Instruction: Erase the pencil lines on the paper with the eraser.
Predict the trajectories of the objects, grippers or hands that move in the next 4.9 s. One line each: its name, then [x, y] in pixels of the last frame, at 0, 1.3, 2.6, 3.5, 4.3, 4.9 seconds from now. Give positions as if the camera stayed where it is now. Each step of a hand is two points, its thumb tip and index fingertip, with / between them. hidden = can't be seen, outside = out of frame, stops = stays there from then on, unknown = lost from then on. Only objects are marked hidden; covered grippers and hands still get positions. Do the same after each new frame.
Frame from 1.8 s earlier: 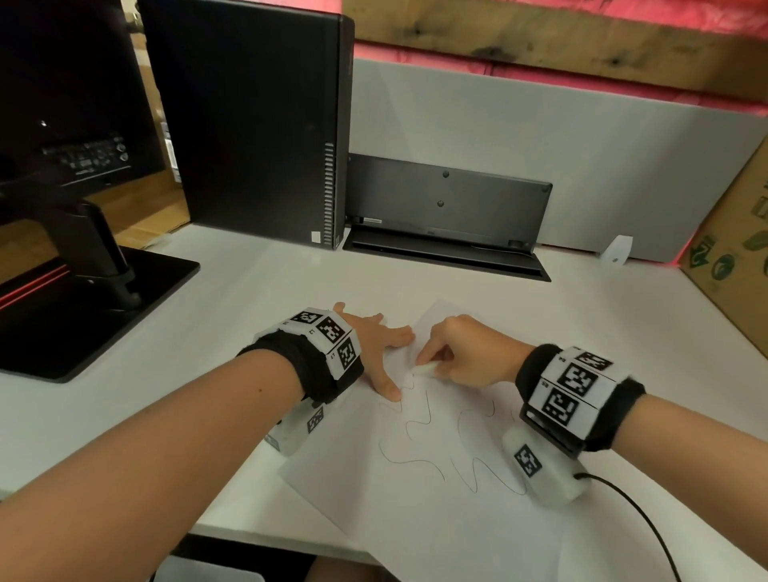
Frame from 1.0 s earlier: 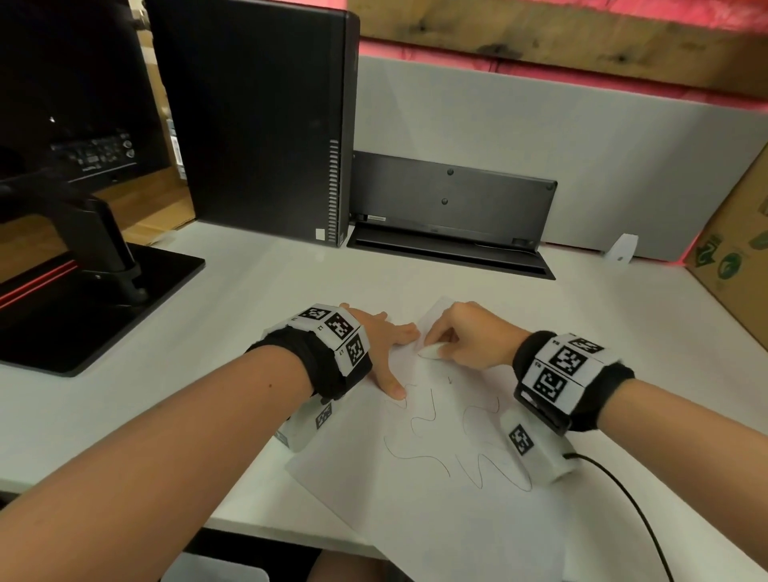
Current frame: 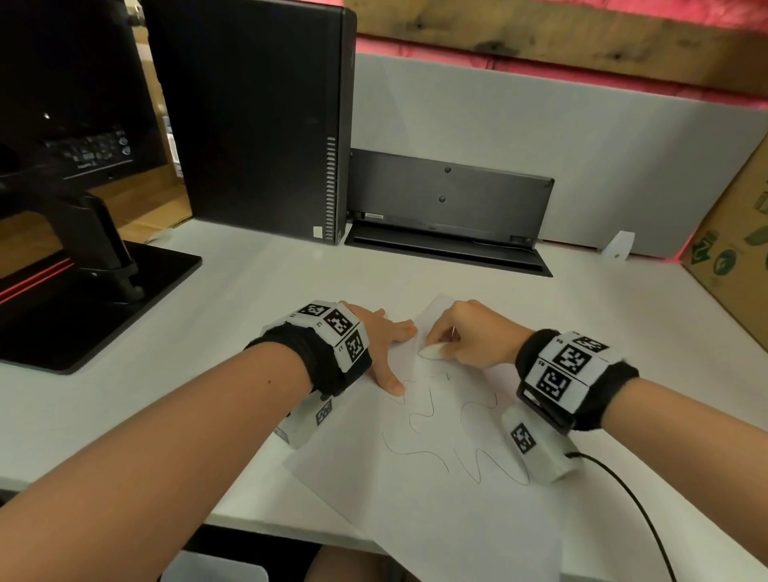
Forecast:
small white eraser: [432, 350] [422, 376] [428, 353] [432, 379] [429, 360] [423, 389]
left hand: [402, 392]/[414, 321] [401, 393]/[416, 324] [402, 394]/[415, 324] [402, 393]/[416, 323] [407, 392]/[414, 327] [398, 402]/[407, 344]
right hand: [426, 348]/[423, 352] [426, 373]/[410, 382] [422, 352]/[420, 355] [424, 378]/[424, 381] [420, 360]/[426, 367] [432, 387]/[421, 394]

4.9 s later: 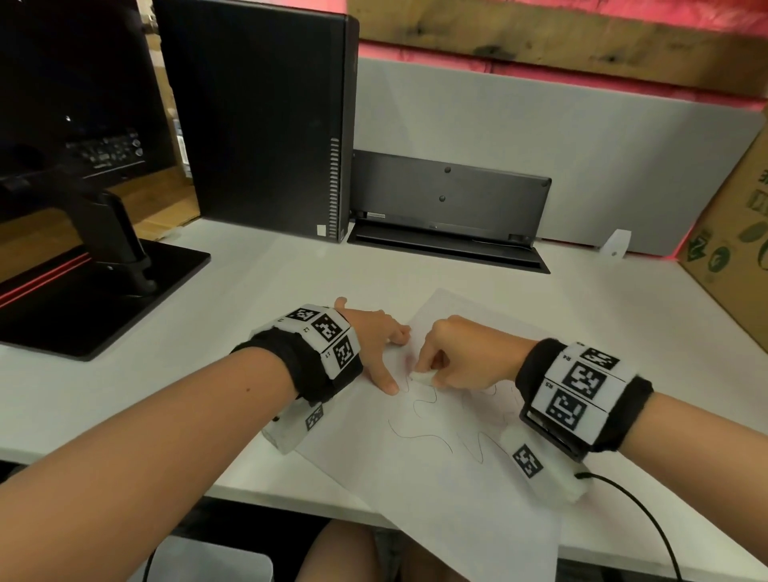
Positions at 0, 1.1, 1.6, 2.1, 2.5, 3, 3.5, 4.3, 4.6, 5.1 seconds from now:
small white eraser: [422, 377] [416, 356] [418, 354] [413, 369] [418, 375] [412, 377] [418, 356] [421, 360] [422, 368] [428, 346]
right hand: [430, 374]/[420, 382] [406, 357]/[399, 357] [412, 352]/[402, 356] [422, 368]/[399, 370] [427, 370]/[405, 374] [408, 373]/[393, 377] [407, 354]/[398, 359] [414, 358]/[405, 361] [424, 365]/[406, 371] [421, 344]/[419, 344]

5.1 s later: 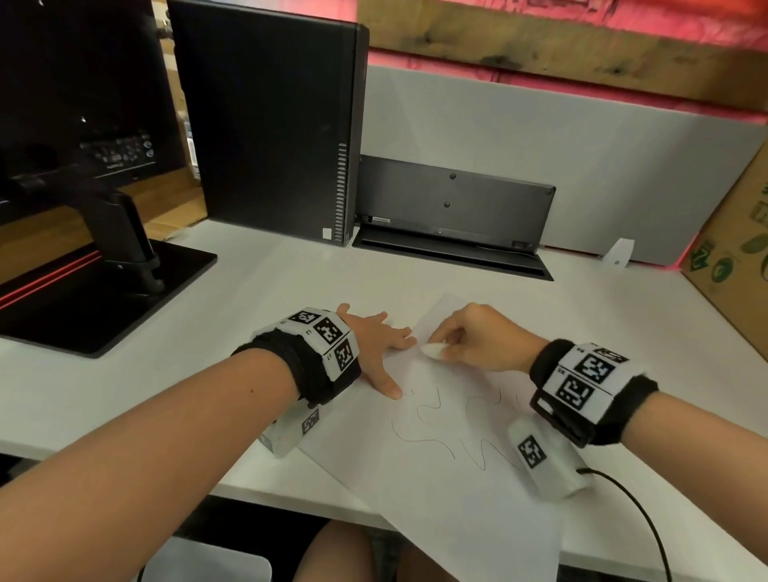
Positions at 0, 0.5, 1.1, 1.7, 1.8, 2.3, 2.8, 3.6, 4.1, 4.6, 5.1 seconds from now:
small white eraser: [433, 350] [433, 357] [416, 377] [405, 362] [411, 378] [411, 392] [412, 375] [423, 391] stops
left hand: [401, 394]/[415, 335] [382, 394]/[402, 332] stops
right hand: [426, 348]/[424, 348] [426, 354]/[428, 355] [407, 377]/[405, 378] [401, 362]/[391, 364] [416, 375]/[398, 383] [411, 390]/[410, 399] [407, 378]/[400, 377] [425, 387]/[414, 391] [432, 387]/[431, 394] [427, 392]/[419, 394] [422, 391]/[414, 393]

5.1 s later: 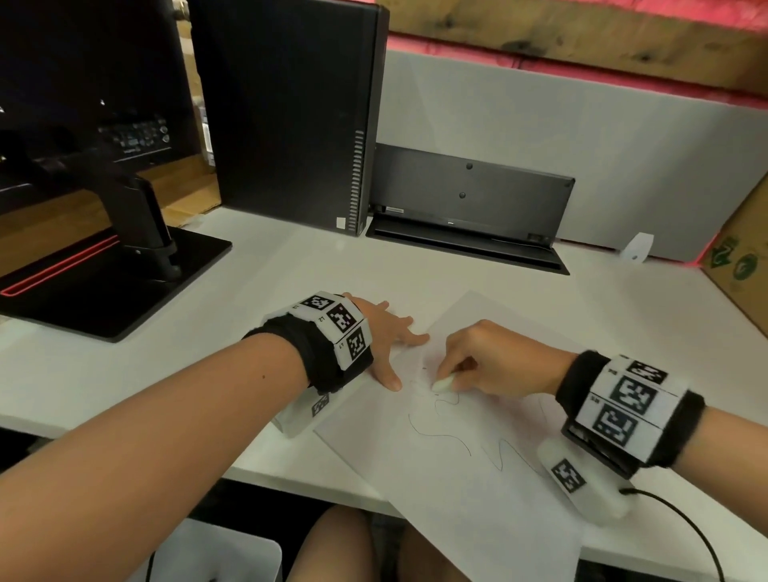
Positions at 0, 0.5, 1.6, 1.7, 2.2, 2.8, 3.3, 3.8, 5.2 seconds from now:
small white eraser: [443, 384] [442, 375] [423, 360] [429, 381] [429, 391] [460, 346] [455, 349] [452, 347] [451, 376]
left hand: [397, 390]/[426, 333] [399, 387]/[427, 330] [396, 390]/[428, 336] [395, 390]/[427, 334] [395, 390]/[427, 333] [397, 389]/[427, 331] [433, 397]/[450, 331] stops
right hand: [439, 382]/[430, 385] [430, 376]/[428, 377] [429, 358]/[420, 369] [436, 379]/[430, 389] [440, 388]/[418, 396] [454, 344]/[457, 345] [451, 346]/[453, 346] [448, 346]/[445, 351] [463, 375]/[470, 384]

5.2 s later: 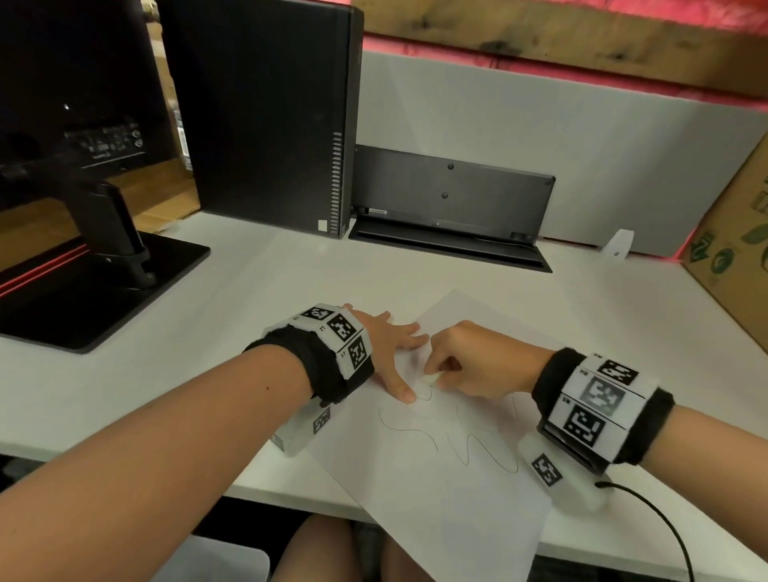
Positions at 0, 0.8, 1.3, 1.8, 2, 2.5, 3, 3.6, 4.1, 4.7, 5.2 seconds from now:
small white eraser: [432, 378] [432, 364] [432, 370] [433, 385] [430, 357] stops
right hand: [444, 376]/[451, 385] [430, 364]/[428, 367] [431, 368]/[427, 372] [434, 381]/[426, 385] [426, 357]/[427, 359] [425, 353]/[421, 355] [425, 348]/[424, 350] [424, 347]/[421, 348] [427, 353]/[423, 354] [430, 349]/[422, 351] [435, 349]/[428, 353]

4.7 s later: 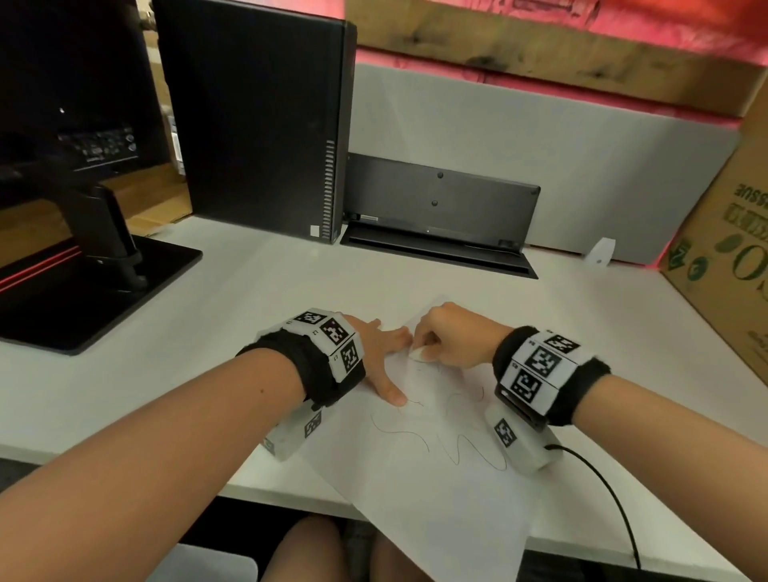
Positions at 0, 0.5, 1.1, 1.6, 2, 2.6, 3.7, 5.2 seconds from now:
small white eraser: [418, 354] [421, 353] [421, 367] [429, 350] [435, 343] [436, 346] [452, 350] [410, 365]
white paper sheet with pencil lines: [433, 421] [433, 421] [433, 421] [433, 421] [433, 421] [433, 421] [442, 416] [434, 402]
left hand: [407, 408]/[413, 336] [407, 406]/[412, 336] [405, 402]/[410, 328] [404, 401]/[409, 329] [405, 402]/[409, 330] [406, 401]/[410, 329] [408, 375]/[404, 329] [391, 371]/[389, 322]
right hand: [420, 351]/[412, 354] [424, 351]/[418, 355] [431, 363]/[424, 374] [425, 350]/[424, 351] [428, 341]/[432, 345] [428, 344]/[431, 345] [445, 346]/[455, 349] [412, 364]/[405, 364]

